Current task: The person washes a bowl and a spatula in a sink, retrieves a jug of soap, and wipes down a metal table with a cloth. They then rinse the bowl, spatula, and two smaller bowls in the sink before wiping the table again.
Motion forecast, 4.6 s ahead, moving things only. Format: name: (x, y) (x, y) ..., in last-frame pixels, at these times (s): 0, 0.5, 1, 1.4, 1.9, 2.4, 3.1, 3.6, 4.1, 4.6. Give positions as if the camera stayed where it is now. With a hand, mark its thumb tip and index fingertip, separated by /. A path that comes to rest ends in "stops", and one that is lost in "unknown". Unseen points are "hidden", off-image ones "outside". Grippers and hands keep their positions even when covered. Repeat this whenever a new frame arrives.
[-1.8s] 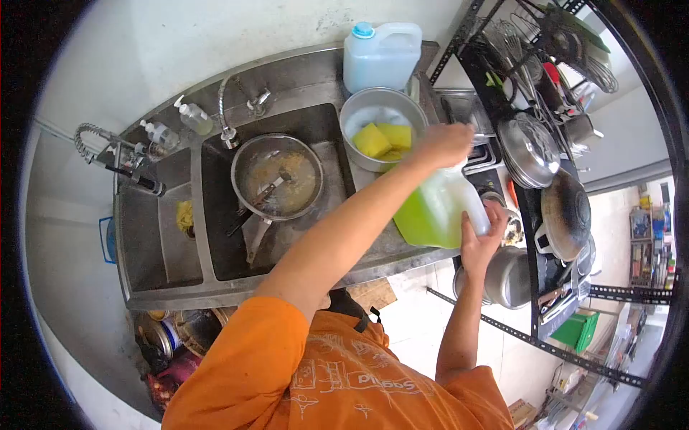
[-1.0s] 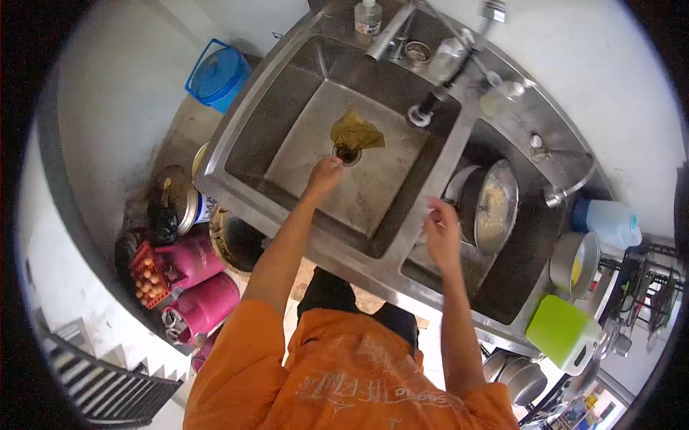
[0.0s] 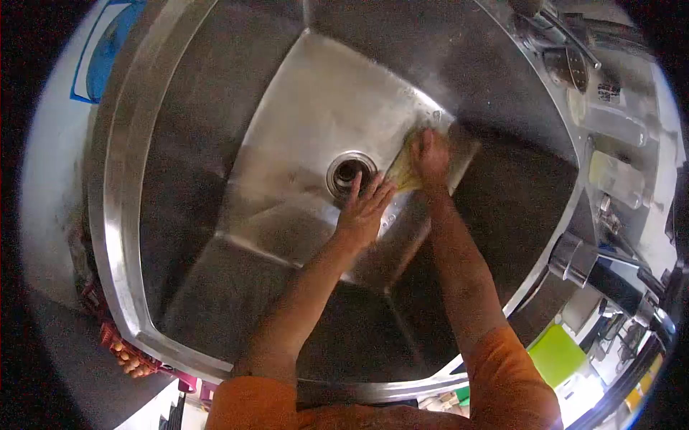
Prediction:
left hand: (379, 210)/(392, 187) (379, 208)/(386, 187) (386, 201)/(386, 184) (549, 116)/(564, 51) (589, 92)/(592, 68) unknown
right hand: (407, 148)/(414, 144) (408, 150)/(411, 147) (411, 149)/(416, 144) (401, 153)/(408, 149) (403, 155)/(409, 154) (402, 157)/(408, 155) (404, 154)/(408, 154) (402, 152)/(406, 150) (402, 159)/(404, 157) (410, 153)/(416, 160)

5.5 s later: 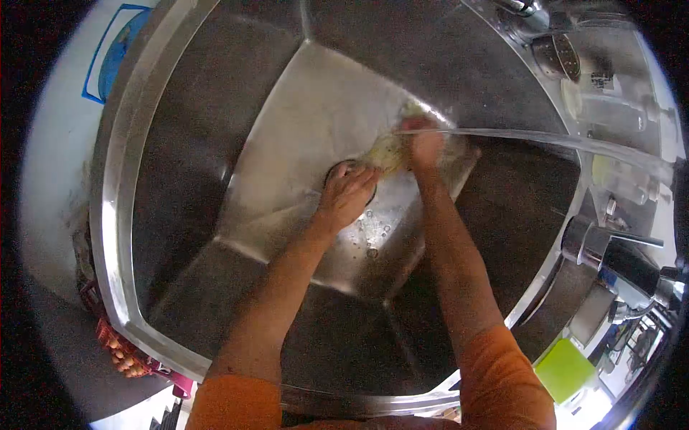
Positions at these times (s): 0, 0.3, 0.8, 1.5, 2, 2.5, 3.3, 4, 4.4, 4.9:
yellow cloth: (389, 153) (392, 159) (393, 158) (415, 119) (400, 114) (381, 128) (366, 154) (385, 154) (393, 161) (371, 160)
left hand: (369, 188)/(378, 171) (371, 193)/(379, 174) (378, 195)/(382, 175) (434, 122)/(429, 113) (363, 123)/(352, 118) (365, 127)/(363, 135) (364, 163)/(356, 157) (360, 166)/(353, 161) (356, 165)/(352, 158) (355, 169)/(346, 165)
right hand: (380, 147)/(385, 139) (379, 151)/(386, 138) (400, 115)/(408, 119) (424, 137)/(414, 135) (408, 111)/(407, 109) (399, 137)/(404, 126) (420, 144)/(416, 141) (405, 144)/(411, 133) (406, 151)/(410, 145) (390, 163)/(397, 146)

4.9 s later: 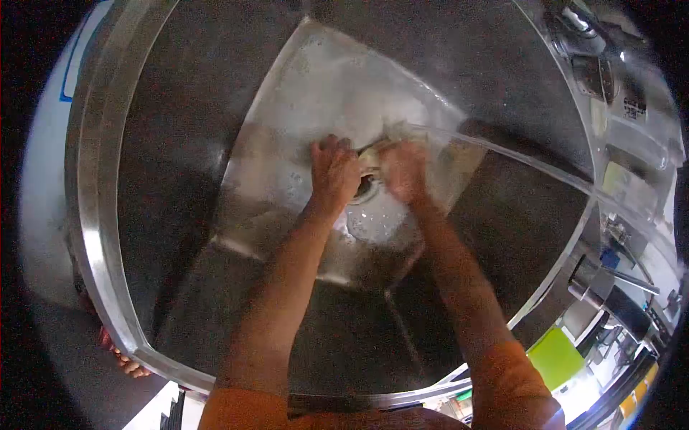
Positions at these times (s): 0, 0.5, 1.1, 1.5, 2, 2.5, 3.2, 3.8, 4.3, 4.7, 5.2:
yellow cloth: (377, 150) (444, 139) (432, 109) (385, 113) (383, 132) (375, 146) (387, 132) (410, 127) (446, 137) (437, 126) (436, 152)
left hand: (360, 162)/(350, 157) (462, 125)/(443, 136) (398, 45)/(394, 65) (349, 141)/(357, 122) (339, 183)/(354, 160) (340, 185)/(356, 164) (340, 193)/(358, 163) (388, 162)/(388, 129) (463, 115)/(449, 117) (387, 88)/(372, 83) (431, 117)/(441, 121)
right hand: (396, 153)/(404, 135) (457, 116)/(443, 112) (495, 132)/(480, 120) (413, 127)/(426, 110) (382, 116)/(387, 111) (381, 130)/(386, 119) (366, 143)/(374, 138) (430, 90)/(434, 95) (462, 142)/(443, 123) (463, 143)/(461, 118) (467, 164)/(459, 151)

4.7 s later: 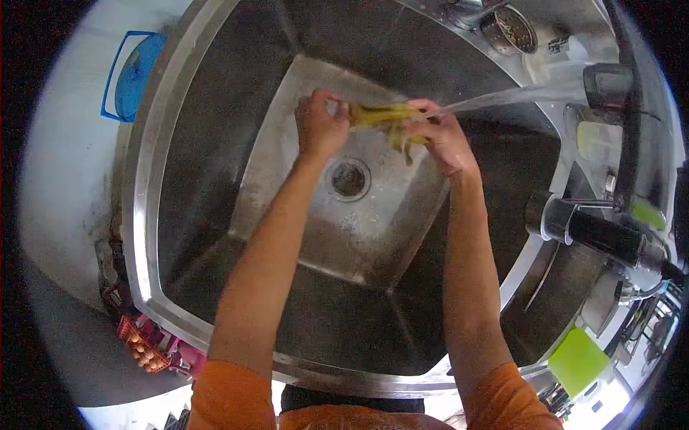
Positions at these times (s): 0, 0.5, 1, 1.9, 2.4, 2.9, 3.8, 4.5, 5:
yellow cloth: (388, 119) (392, 141) (390, 121) (348, 127) (352, 124) (365, 130) (402, 105) (430, 114) (411, 117)
left hand: (347, 99)/(339, 97) (383, 114)/(397, 118) (345, 91)/(347, 92) (337, 169)/(345, 150) (337, 166)/(344, 146) (345, 163)/(350, 145) (393, 122)/(371, 95) (447, 139)/(441, 109) (413, 139)/(408, 124)
right hand: (404, 126)/(402, 109) (414, 144)/(414, 139) (435, 133)/(432, 128) (369, 127)/(374, 126) (355, 123)/(359, 116) (381, 130)/(386, 124) (439, 80)/(442, 87) (447, 138)/(441, 112) (421, 130)/(418, 114)

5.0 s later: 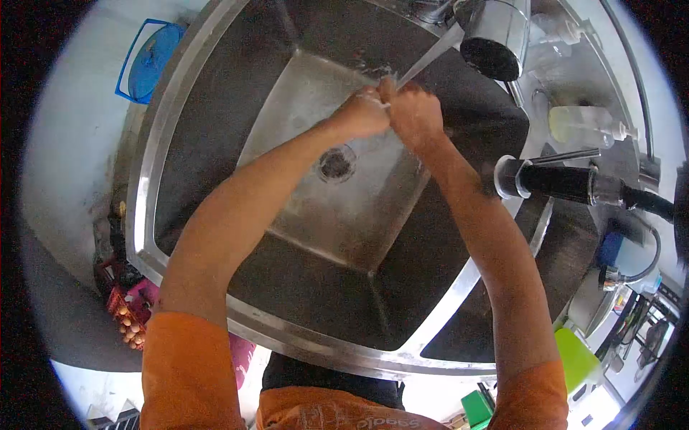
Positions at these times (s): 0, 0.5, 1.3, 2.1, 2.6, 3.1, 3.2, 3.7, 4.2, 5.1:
yellow cloth: (385, 99) (387, 99) (384, 93) (367, 151) (358, 184) (481, 421) outside outside outside outside
left hand: (387, 119)/(384, 107) (393, 115)/(388, 108) (376, 105)/(374, 96) (407, 100)/(408, 90) (359, 209)/(358, 184) (468, 426)/(487, 396) outside/(482, 429) (437, 426)/(445, 420) unknown
right hand: (393, 109)/(391, 96) (387, 106)/(384, 83) (387, 98)/(394, 84) (383, 4)/outside (368, 199)/(367, 173) outside/(499, 422) outside outside unknown

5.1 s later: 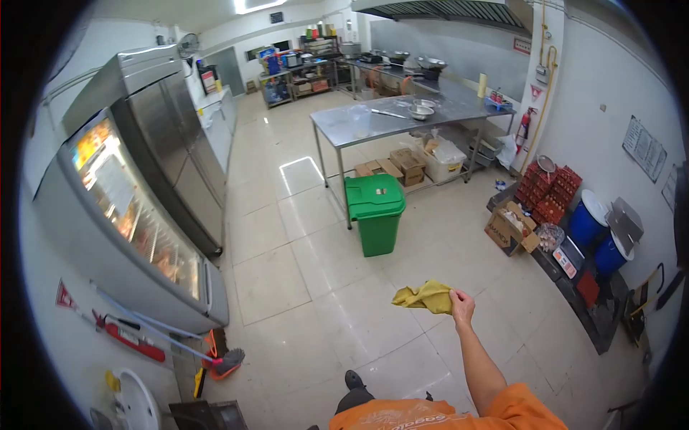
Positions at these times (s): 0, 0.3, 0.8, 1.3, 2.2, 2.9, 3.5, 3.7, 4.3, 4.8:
yellow cloth: (424, 297) (472, 318) (446, 189) (461, 132) (456, 104) (453, 109) (458, 111) (474, 108) (469, 109) (443, 102)
left hand: outside (313, 310)/(310, 311) (417, 183)/(417, 175) (457, 123)/(456, 127) (455, 105)/(454, 107) (441, 114)/(443, 117) (439, 118)/(436, 124) stops
right hand: (453, 294)/(453, 295) (476, 301)/(475, 304) (453, 189)/(453, 192) (469, 134)/(469, 136) (460, 102)/(459, 101) (450, 110)/(445, 107) (462, 112)/(456, 110) (475, 113)/(470, 109) (470, 113)/(464, 108) (442, 106)/(437, 103)

